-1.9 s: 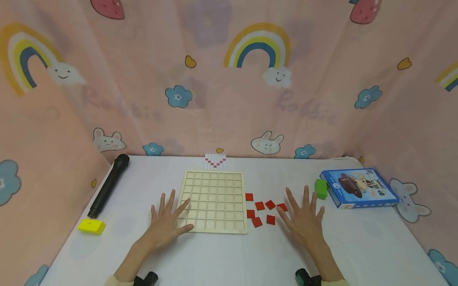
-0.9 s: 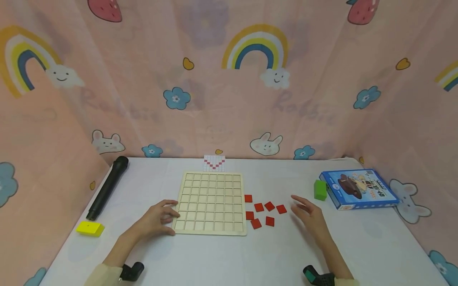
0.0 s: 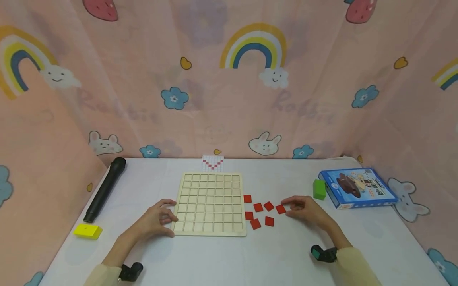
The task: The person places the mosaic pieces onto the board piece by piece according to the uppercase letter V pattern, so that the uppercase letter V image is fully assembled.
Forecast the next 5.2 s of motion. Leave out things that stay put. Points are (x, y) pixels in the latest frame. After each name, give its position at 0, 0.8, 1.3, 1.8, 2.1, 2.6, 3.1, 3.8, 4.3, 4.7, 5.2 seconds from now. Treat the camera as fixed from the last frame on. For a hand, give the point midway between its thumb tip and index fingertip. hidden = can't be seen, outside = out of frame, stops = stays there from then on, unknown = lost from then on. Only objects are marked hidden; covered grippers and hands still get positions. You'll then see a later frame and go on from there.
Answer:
red square mosaic tile: (281, 209) (283, 208) (284, 207) (281, 210) (277, 212) (269, 212) (252, 213) (234, 214) (227, 213) (221, 216) (216, 216)
right hand: (289, 206) (291, 205) (293, 205) (290, 208) (287, 209) (279, 211) (261, 212) (242, 214) (235, 212) (230, 214) (225, 214)

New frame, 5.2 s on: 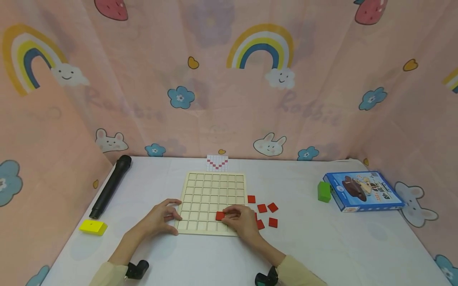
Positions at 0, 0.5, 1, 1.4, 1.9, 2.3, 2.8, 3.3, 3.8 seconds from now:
right hand: (229, 214) (224, 214) (224, 214) (225, 213) (225, 213) (225, 214) (239, 212) (266, 209) (283, 218)

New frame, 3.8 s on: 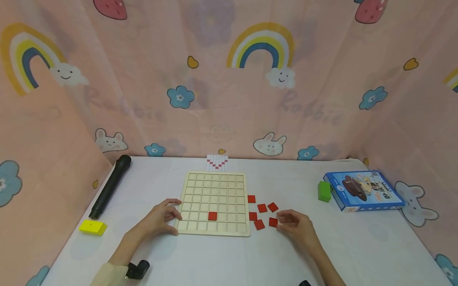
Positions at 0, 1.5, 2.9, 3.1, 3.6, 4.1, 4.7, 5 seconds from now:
red square mosaic tile: (273, 222) (274, 222) (273, 220) (271, 220) (262, 216) (252, 213) (236, 210) (229, 209)
right hand: (283, 217) (282, 219) (283, 217) (281, 217) (272, 215) (261, 211) (245, 209) (238, 207)

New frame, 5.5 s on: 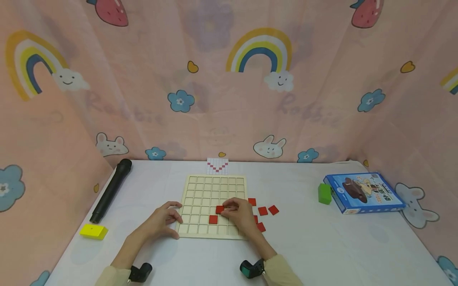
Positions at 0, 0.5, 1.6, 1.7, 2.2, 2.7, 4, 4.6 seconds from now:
red square mosaic tile: (220, 210) (212, 209) (206, 210) stops
right hand: (228, 208) (221, 207) (216, 209) (216, 209) (216, 209) (228, 206) (281, 208) (281, 208)

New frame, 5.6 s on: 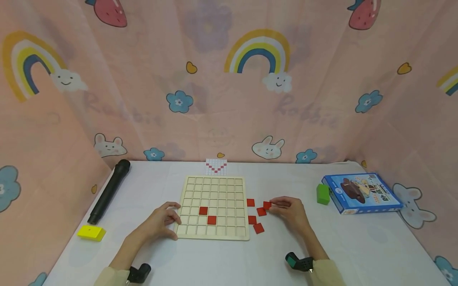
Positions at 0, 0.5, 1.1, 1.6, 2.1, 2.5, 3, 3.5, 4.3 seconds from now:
red square mosaic tile: (267, 205) (255, 202) (236, 200) (222, 200) (210, 201) (203, 201) (199, 202) stops
right hand: (276, 203) (264, 200) (245, 197) (231, 197) (219, 198) (211, 199) (208, 200) (206, 199) (204, 199)

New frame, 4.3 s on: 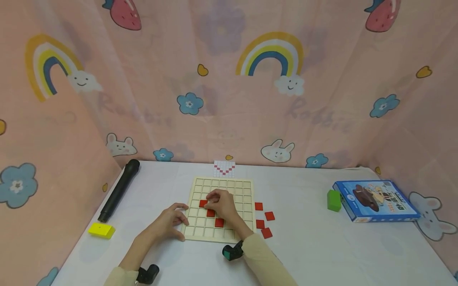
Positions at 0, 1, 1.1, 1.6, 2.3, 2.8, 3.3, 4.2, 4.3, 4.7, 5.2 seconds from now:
red square mosaic tile: (270, 216) (270, 216) (270, 216) (270, 216) (271, 215) (268, 209) (257, 204) (230, 197) (227, 196) (214, 195) (203, 196)
right hand: (212, 201) (252, 205) (261, 207) (280, 213) (281, 211) (278, 208) (267, 204) (240, 196) (237, 195) (223, 194) (213, 194)

